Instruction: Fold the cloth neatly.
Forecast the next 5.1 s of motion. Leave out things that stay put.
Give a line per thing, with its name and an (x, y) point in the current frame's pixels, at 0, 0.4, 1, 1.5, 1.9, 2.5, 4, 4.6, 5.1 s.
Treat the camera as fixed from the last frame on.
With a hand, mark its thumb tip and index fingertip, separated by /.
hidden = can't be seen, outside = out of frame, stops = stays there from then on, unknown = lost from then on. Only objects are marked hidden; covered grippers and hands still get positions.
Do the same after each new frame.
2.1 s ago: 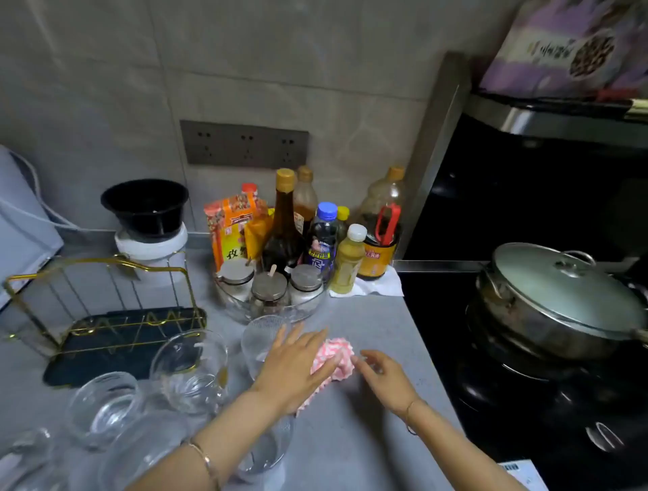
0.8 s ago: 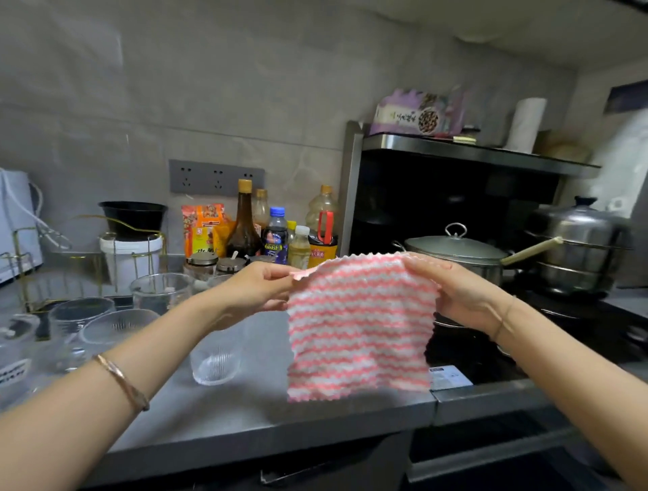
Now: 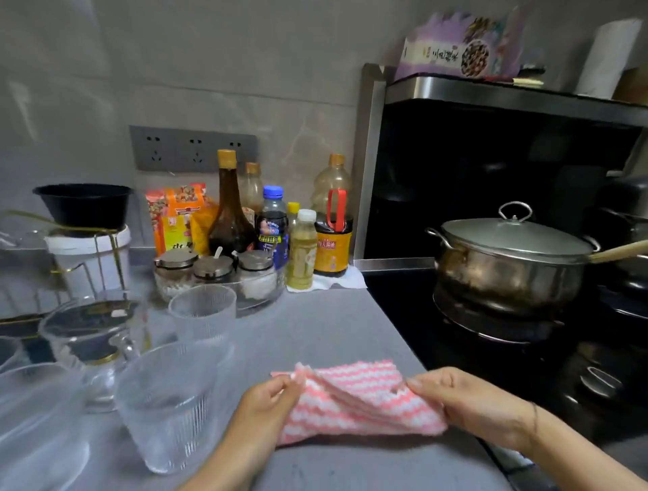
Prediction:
pink and white striped cloth: (354, 402) (348, 409) (340, 409) (354, 457) (345, 449) (337, 293) (342, 450) (335, 461) (339, 449)
left hand: (314, 362)/(314, 394) (279, 378)/(284, 396) (316, 428)/(319, 399) outside/(330, 473) (328, 455)/(320, 455) (321, 258)/(332, 254) (340, 445)/(362, 415) outside/(341, 428) (323, 449)/(314, 432)
right hand: (402, 385)/(388, 404) (379, 357)/(369, 368) (344, 441)/(332, 438) outside (360, 419)/(348, 430) (382, 261)/(357, 264) (366, 455)/(371, 445) outside/(348, 464) (347, 451)/(349, 452)

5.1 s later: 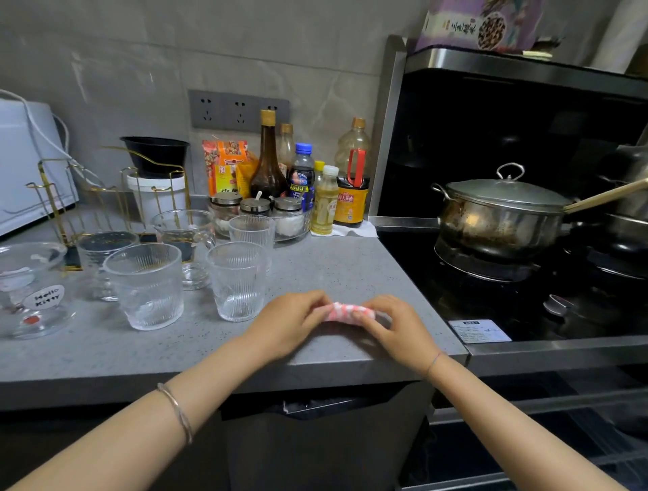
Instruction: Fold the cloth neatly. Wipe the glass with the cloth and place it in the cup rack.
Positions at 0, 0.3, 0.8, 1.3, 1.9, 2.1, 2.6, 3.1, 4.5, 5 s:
pink and white striped cloth: (347, 314) (322, 300) (281, 279) (303, 275) (306, 260) (302, 221) (242, 257) (241, 194) (232, 220) (220, 259)
clear ribbed glass: (239, 280) (239, 280) (239, 280) (235, 277) (236, 260) (245, 252) (239, 207) (241, 237) (222, 232) (222, 216)
left hand: (337, 309)/(331, 306) (317, 269)/(316, 275) (247, 242)/(242, 233) (254, 282)/(217, 252) (235, 238)/(235, 245) (227, 228)/(261, 240) (205, 190)/(269, 230) (220, 196)/(253, 203) (204, 197)/(255, 211) (193, 192)/(265, 229)
right hand: (353, 314)/(354, 319) (336, 275)/(327, 279) (282, 263)/(267, 267) (305, 255)/(298, 245) (319, 238)/(296, 243) (308, 194)/(283, 188) (231, 270)/(214, 233) (237, 200)/(208, 170) (223, 227)/(200, 210) (214, 271)/(193, 240)

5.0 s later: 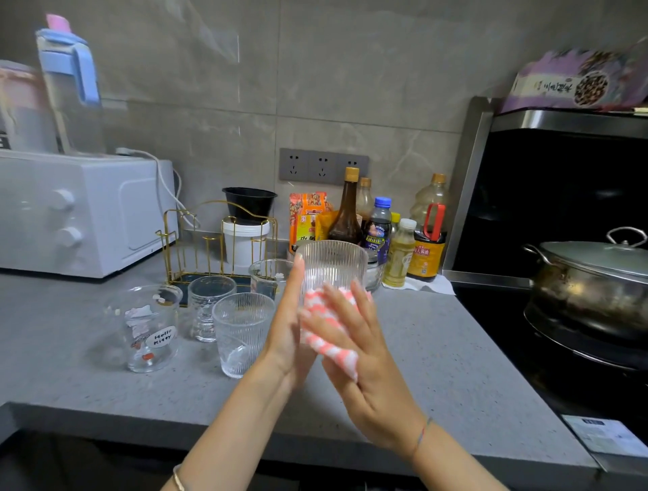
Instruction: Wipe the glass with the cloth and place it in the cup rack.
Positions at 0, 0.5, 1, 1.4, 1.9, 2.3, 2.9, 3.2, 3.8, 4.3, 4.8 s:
pink and white striped cloth: (330, 327) (376, 260) (336, 326) (381, 264) (342, 341) (382, 266) (345, 314) (384, 268) (349, 315) (353, 309) (352, 296)
clear ribbed glass: (331, 281) (345, 310) (344, 282) (348, 312) (339, 287) (352, 313) (349, 289) (348, 317) (340, 300) (337, 310) (339, 312)
left hand: (307, 257)/(364, 293) (332, 279)/(361, 291) (314, 268)/(373, 295) (331, 284)/(363, 294) (331, 273)/(355, 295) (339, 285)/(367, 293) (339, 273)/(370, 284) (336, 288)/(371, 298) (321, 277)/(362, 288) (323, 278)/(368, 288) (323, 281)/(371, 291)
right hand: (326, 340)/(305, 305) (366, 258)/(364, 225) (330, 343)/(312, 301) (376, 265)/(379, 223) (335, 357)/(317, 314) (378, 270)/(389, 221) (338, 330)/(317, 296) (379, 278)/(399, 224) (346, 326)/(325, 290) (350, 322)/(330, 280) (350, 307)/(322, 278)

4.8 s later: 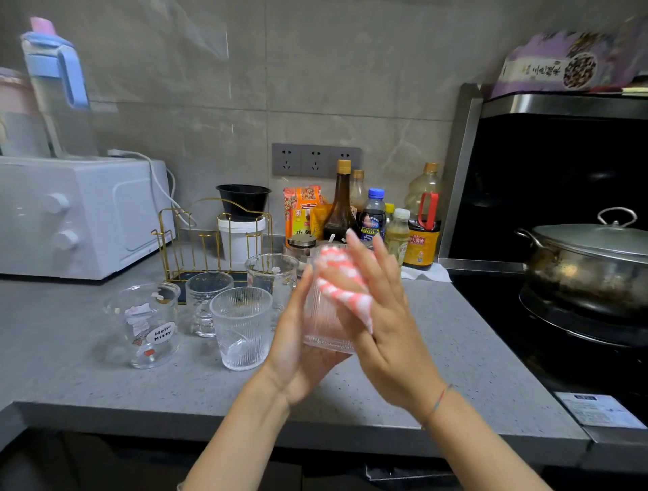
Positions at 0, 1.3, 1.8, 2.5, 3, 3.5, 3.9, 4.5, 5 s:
pink and white striped cloth: (342, 283) (323, 333) (354, 259) (347, 280) (328, 319) (377, 260) (347, 287) (356, 311) (365, 309)
clear ribbed glass: (332, 301) (327, 282) (338, 305) (334, 310) (324, 282) (329, 312) (328, 323) (337, 319) (335, 324)
left hand: (316, 271)/(363, 279) (309, 265)/(358, 291) (318, 278)/(363, 291) (319, 280)/(364, 290) (311, 266)/(356, 289) (319, 301)/(348, 312) (323, 311)/(348, 308) (311, 294)/(345, 307) (294, 301)/(327, 308)
right hand: (340, 294)/(312, 267) (319, 347)/(297, 313) (353, 267)/(329, 245) (346, 288)/(318, 267) (325, 335)/(296, 318) (383, 214)/(368, 258) (333, 255)/(367, 302) (342, 335)/(334, 318) (361, 282)/(355, 320)

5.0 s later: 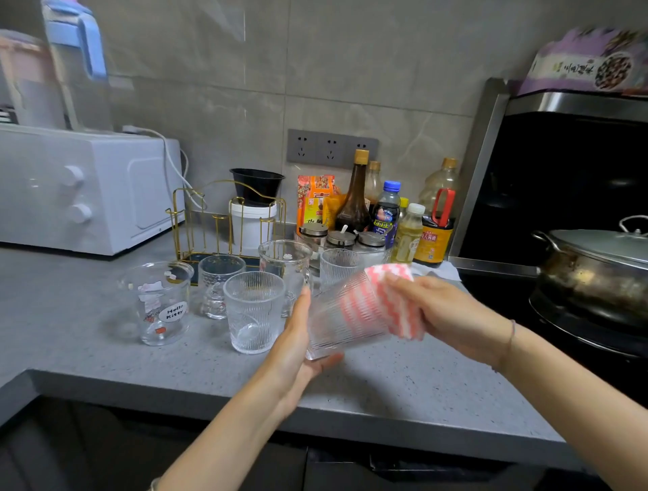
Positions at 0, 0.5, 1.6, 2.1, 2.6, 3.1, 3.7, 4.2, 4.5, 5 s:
pink and white striped cloth: (383, 301) (365, 327) (369, 314) (372, 321) (377, 306) (374, 320) (369, 304) stops
clear ribbed glass: (349, 314) (362, 329) (363, 314) (362, 321) (370, 307) (367, 321) (363, 301) (368, 305) (370, 299) (367, 300)
left hand: (310, 288)/(341, 298) (317, 286)/(332, 286) (332, 265)/(369, 295) (341, 295)/(340, 299) (340, 268)/(360, 279) (356, 308)/(345, 289) (326, 266)/(351, 289) (351, 290)/(344, 271) (334, 269)/(346, 274) (323, 270)/(345, 294)
right hand: (381, 273)/(372, 312) (347, 339)/(327, 327) (358, 329)/(343, 316) (347, 352)/(332, 321) (364, 321)/(359, 304) (359, 319)/(342, 310) (349, 323)/(348, 301) (367, 305)/(348, 291) (363, 300)/(356, 291) (349, 321)/(344, 301)

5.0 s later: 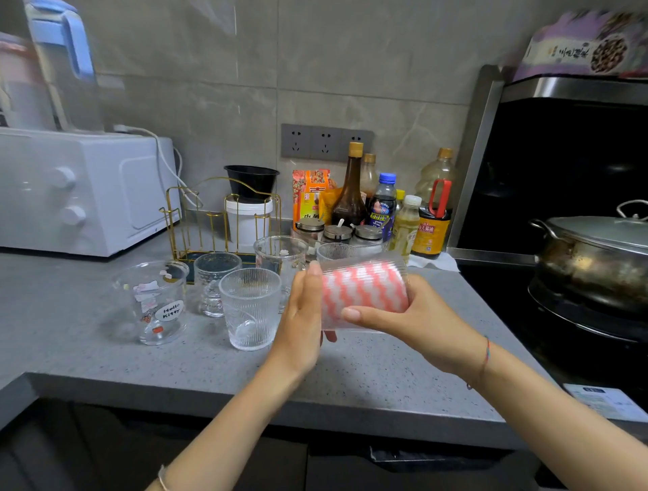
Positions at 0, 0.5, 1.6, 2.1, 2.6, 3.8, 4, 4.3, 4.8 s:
pink and white striped cloth: (364, 294) (367, 289) (368, 285) (357, 294) (367, 279) (365, 283) (368, 286) (373, 297) (365, 310)
clear ribbed glass: (361, 293) (361, 291) (359, 287) (352, 294) (360, 278) (360, 284) (358, 286) (369, 296) (349, 329)
left hand: (317, 265)/(341, 288) (329, 273)/(336, 257) (328, 267)/(337, 251) (329, 281)/(326, 256) (323, 262)/(332, 237) (317, 247)/(335, 262) (336, 267)/(333, 260) (355, 307)/(341, 254) (358, 280)/(385, 311)
right hand: (343, 315)/(337, 294) (359, 287)/(346, 277) (353, 280)/(343, 278) (347, 300)/(333, 281) (351, 290)/(345, 274) (345, 298)/(351, 277) (349, 303)/(345, 284) (359, 293)/(347, 275) (358, 337)/(343, 307)

